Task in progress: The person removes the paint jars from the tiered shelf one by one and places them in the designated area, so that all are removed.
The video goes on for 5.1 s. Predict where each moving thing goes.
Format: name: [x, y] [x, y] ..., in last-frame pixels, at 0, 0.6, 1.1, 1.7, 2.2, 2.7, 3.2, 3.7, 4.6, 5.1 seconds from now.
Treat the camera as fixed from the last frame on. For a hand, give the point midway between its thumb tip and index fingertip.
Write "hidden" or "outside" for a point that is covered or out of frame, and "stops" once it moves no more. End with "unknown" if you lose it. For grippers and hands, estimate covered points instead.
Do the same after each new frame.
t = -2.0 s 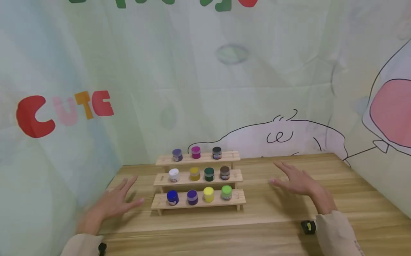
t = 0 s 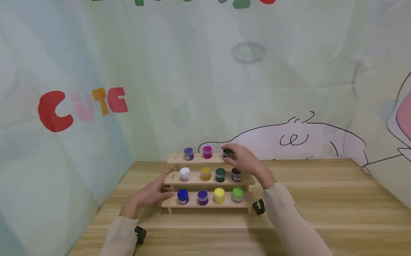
black paint jar: [228, 153] [242, 156] [257, 157] [262, 168] [267, 177] stops
right hand: [215, 153] [230, 155] [246, 156] [250, 168] [255, 178] [256, 179] [248, 160] [223, 149] [198, 150] [196, 152]

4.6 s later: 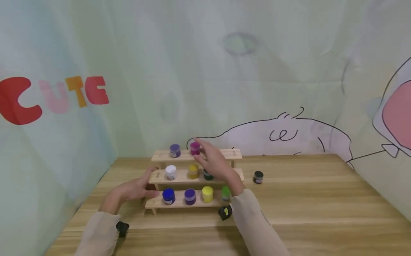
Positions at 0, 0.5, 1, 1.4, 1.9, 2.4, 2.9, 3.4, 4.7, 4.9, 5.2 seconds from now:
magenta paint jar: [195, 149] [195, 149] [195, 148] [197, 148] [208, 149] [219, 149] [230, 149] [237, 149] [260, 169] [264, 169] [270, 169]
right hand: [186, 147] [184, 149] [184, 147] [187, 145] [198, 146] [210, 147] [220, 147] [228, 148] [250, 170] [254, 170] [260, 171]

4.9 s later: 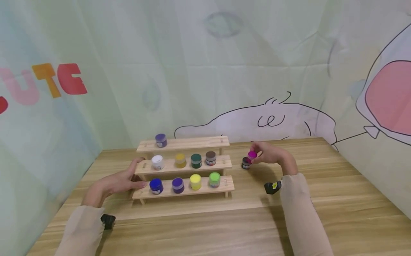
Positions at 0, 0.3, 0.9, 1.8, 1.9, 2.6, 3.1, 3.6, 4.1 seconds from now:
magenta paint jar: [252, 156] [257, 157] [261, 164] stops
right hand: [242, 158] [248, 158] [252, 164] [244, 154] [243, 152] [228, 143] [209, 138] [190, 139] [173, 141]

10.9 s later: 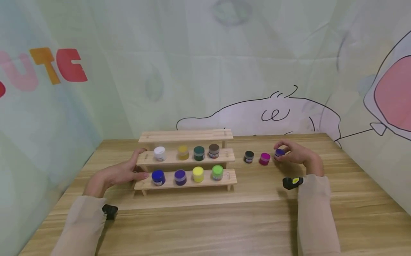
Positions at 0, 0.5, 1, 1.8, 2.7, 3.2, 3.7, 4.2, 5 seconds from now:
right hand: [266, 153] [269, 156] [267, 153] [255, 142] [221, 137] [219, 140] [218, 140] [205, 144] [202, 154]

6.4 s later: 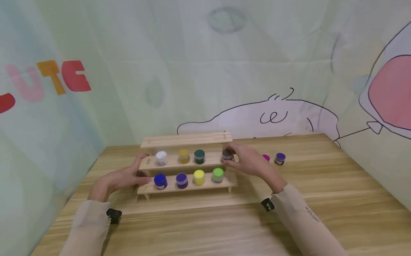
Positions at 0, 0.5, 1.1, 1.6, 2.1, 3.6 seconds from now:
brown paint jar: [227, 156] [235, 158] [242, 161] [246, 166] stops
right hand: [215, 158] [224, 161] [233, 162] [237, 168] [238, 169] [227, 155]

